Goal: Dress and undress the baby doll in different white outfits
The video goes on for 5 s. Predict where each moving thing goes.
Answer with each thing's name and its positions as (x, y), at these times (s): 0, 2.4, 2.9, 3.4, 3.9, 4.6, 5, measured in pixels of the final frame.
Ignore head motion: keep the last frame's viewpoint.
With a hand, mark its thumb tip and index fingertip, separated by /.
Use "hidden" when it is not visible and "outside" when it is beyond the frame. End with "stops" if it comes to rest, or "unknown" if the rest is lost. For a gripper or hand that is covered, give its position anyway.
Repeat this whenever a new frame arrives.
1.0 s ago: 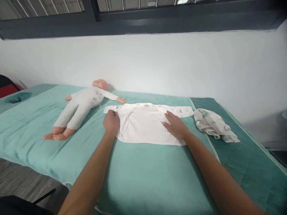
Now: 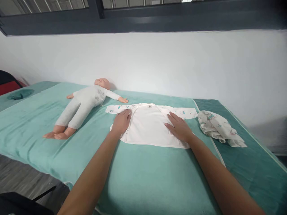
baby doll with white body: (86, 99) (149, 115) (150, 119) (156, 119) (162, 120) (160, 119) (160, 117)
left hand: (130, 115)/(133, 112) (144, 116)/(144, 115) (134, 116)/(138, 116) (128, 112)/(128, 113) (121, 108)/(121, 111) (124, 109)/(124, 110) (133, 106)/(133, 108)
right hand: (166, 124)/(167, 116) (149, 93)/(155, 90) (127, 109)/(127, 105) (128, 108)/(130, 105) (131, 110)/(138, 109) (167, 100)/(167, 98) (172, 105)/(173, 103)

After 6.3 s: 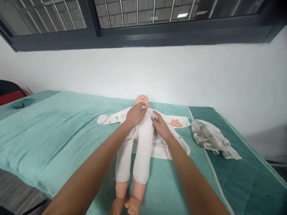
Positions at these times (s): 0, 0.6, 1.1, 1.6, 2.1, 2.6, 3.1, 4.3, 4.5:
baby doll with white body: (142, 125) (141, 126) (141, 126) (140, 126) (140, 125) (140, 125) (137, 123) stops
white patterned baby shirt: (150, 133) (143, 133) (143, 132) (143, 132) (143, 131) (142, 131) (149, 130) (151, 128) (151, 128)
left hand: (145, 108)/(147, 106) (129, 151)/(130, 148) (106, 123)/(106, 117) (98, 125)/(102, 117) (105, 120)/(105, 119) (116, 123)/(117, 123) (170, 111)/(171, 105) (156, 113)/(160, 112) (152, 113)/(156, 112)
right hand: (151, 118)/(152, 110) (152, 118)/(153, 112) (152, 118)/(153, 113) (153, 118)/(153, 112) (153, 118)/(153, 112) (154, 117)/(156, 118) (158, 117)/(156, 116) unknown

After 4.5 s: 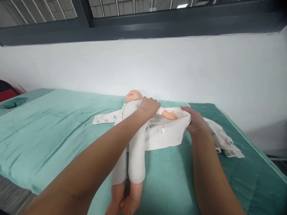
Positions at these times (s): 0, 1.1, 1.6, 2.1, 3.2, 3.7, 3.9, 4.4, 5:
baby doll with white body: (134, 121) (136, 120) (134, 124) (134, 124) (141, 120) (141, 121) stops
white patterned baby shirt: (150, 127) (140, 125) (130, 123) (122, 128) (137, 120) (138, 122) (137, 124) (133, 126) (137, 125)
white patterned baby pants: (222, 139) (222, 139) (222, 139) (222, 139) (222, 139) (222, 139) (208, 133) (215, 143) (215, 143)
left hand: (151, 111)/(155, 110) (149, 107)/(153, 107) (127, 110)/(129, 108) (117, 123)/(120, 125) (128, 115)/(133, 116) (126, 123)/(130, 121) (124, 130)/(123, 122) (123, 138)/(124, 134) (108, 134)/(105, 129)
right hand: (181, 107)/(185, 113) (149, 112)/(150, 106) (134, 132)/(136, 127) (144, 146)/(144, 148) (155, 122)/(155, 122) (173, 135)/(174, 131) (210, 149)/(208, 138) (157, 143)/(157, 135) (180, 137)/(176, 144)

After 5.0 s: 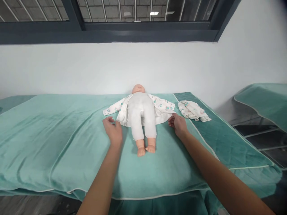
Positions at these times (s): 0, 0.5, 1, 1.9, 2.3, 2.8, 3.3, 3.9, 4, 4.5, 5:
white patterned baby shirt: (141, 109) (145, 105) (143, 114) stops
white patterned baby pants: (193, 110) (193, 110) (193, 110) (166, 122) (143, 132) (156, 133) (157, 124) (162, 109) (157, 109) (153, 119) (149, 138)
left hand: (117, 122)/(114, 118) (128, 122)/(130, 121) (127, 122)/(130, 120) (145, 123)/(142, 113) (146, 126)/(144, 108) (153, 127)/(152, 120) (149, 100)/(145, 103) (149, 71)/(143, 79) (134, 54)/(134, 65) (161, 86)/(158, 85) (150, 106)/(153, 103)
right hand: (172, 113)/(171, 119) (158, 122)/(156, 124) (163, 122)/(159, 120) unknown

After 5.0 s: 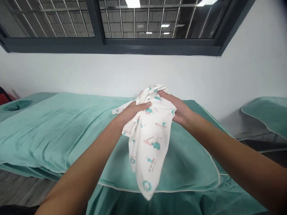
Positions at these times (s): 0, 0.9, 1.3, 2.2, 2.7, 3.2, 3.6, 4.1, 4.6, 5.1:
white patterned baby pants: (150, 130) (149, 126) (151, 127) (148, 152) (152, 147) (149, 131) (153, 132) (151, 126) (145, 124) (145, 125)
left hand: (152, 105)/(156, 104) (149, 105)/(156, 110) (155, 118)/(156, 118) (152, 146)/(152, 146) (160, 139)/(161, 135) (152, 120)/(151, 119) (155, 128)/(156, 121) (150, 115)/(151, 112) (146, 112)/(143, 112) (144, 116)/(143, 115)
right hand: (157, 91)/(149, 96) (151, 119)/(145, 116) (160, 111)/(158, 108) (154, 142)/(151, 140) (161, 138)/(158, 133) (162, 121)/(159, 121) (165, 118)/(161, 117) (163, 115)/(160, 113) (144, 115)/(144, 111) (143, 109)/(143, 110)

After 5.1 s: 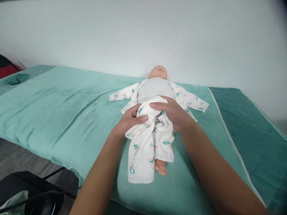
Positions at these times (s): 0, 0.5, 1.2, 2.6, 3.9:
left hand: (149, 118)/(148, 112) (144, 112)/(143, 105) (147, 118)/(146, 109) (138, 112)/(139, 110) (146, 123)/(147, 110)
right hand: (150, 105)/(149, 106) (148, 113)/(147, 114) (149, 99)/(146, 103) (146, 139)/(140, 129) (147, 121)/(144, 116)

